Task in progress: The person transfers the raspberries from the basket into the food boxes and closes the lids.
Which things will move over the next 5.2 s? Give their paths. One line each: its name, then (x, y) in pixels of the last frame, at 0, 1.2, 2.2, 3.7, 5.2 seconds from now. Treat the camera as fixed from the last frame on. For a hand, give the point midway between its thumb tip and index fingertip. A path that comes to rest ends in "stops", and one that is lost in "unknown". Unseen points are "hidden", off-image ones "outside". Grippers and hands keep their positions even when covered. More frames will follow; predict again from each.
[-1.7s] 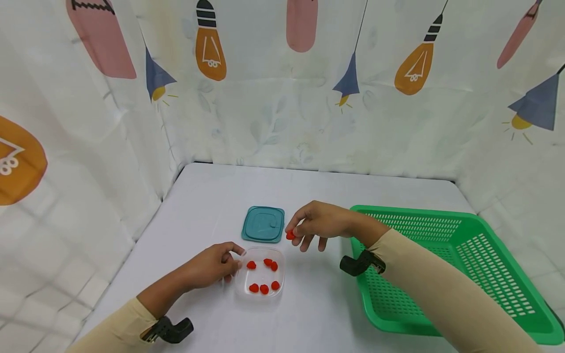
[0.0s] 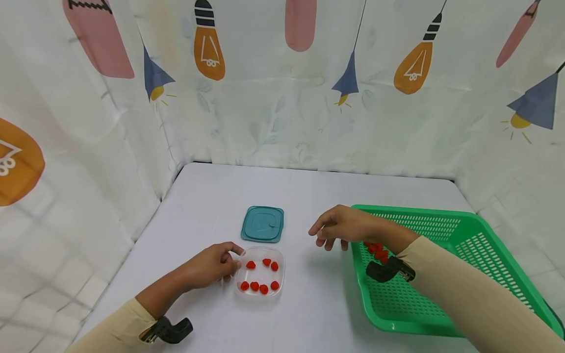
red raspberry: hidden hidden hidden (386, 253) (367, 218)
right hand: (308, 239) (363, 238) (381, 257) (379, 256) (363, 220)

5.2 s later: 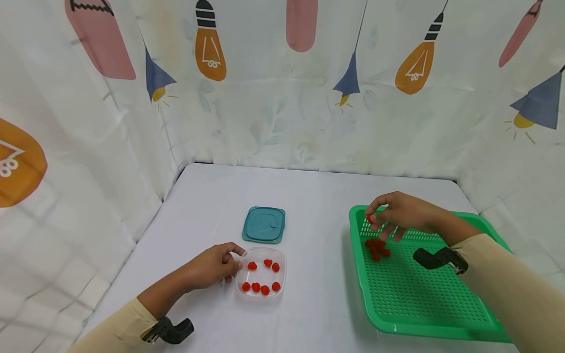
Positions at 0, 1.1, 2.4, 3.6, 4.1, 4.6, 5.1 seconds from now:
red raspberry: (369, 219) (326, 218) (281, 251) (248, 276) stops
right hand: (364, 221) (318, 221) (270, 254) (315, 234) (345, 232) (371, 237) (382, 244)

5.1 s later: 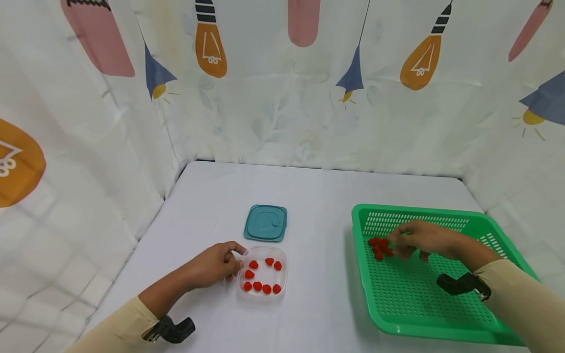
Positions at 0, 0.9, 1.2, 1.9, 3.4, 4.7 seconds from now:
red raspberry: hidden hidden (388, 253) (388, 256) (387, 226) (344, 216)
right hand: (385, 244) (385, 251) (386, 255) (386, 260) (382, 228) (339, 219)

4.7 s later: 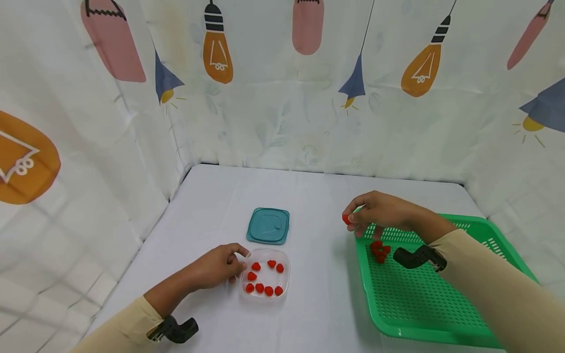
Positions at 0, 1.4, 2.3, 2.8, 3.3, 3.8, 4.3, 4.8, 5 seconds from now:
red raspberry: (346, 219) (298, 241) (254, 281) stops
right hand: (341, 221) (290, 245) (275, 255) (301, 241) (335, 232) (360, 234) (371, 248) (372, 259) (375, 259)

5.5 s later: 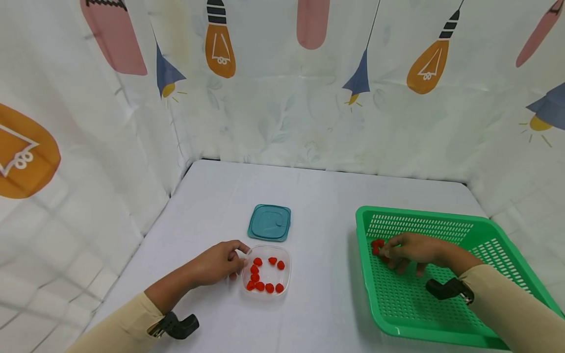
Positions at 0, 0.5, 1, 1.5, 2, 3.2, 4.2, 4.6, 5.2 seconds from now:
red raspberry: hidden (385, 260) (385, 263) (380, 253) (375, 233) (336, 219) (299, 233) (283, 245) (281, 277)
right hand: (378, 258) (379, 263) (381, 269) (375, 255) (370, 236) (330, 223) (291, 237) (276, 250) (278, 251)

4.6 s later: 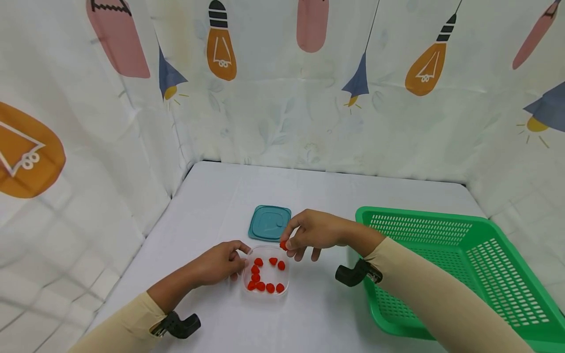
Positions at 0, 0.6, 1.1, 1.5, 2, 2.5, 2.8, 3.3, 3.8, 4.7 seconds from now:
red raspberry: (283, 245) (282, 277) stops
right hand: (277, 249) (278, 251) (310, 239) (330, 235) (349, 234) (365, 236) (375, 243) (380, 248) stops

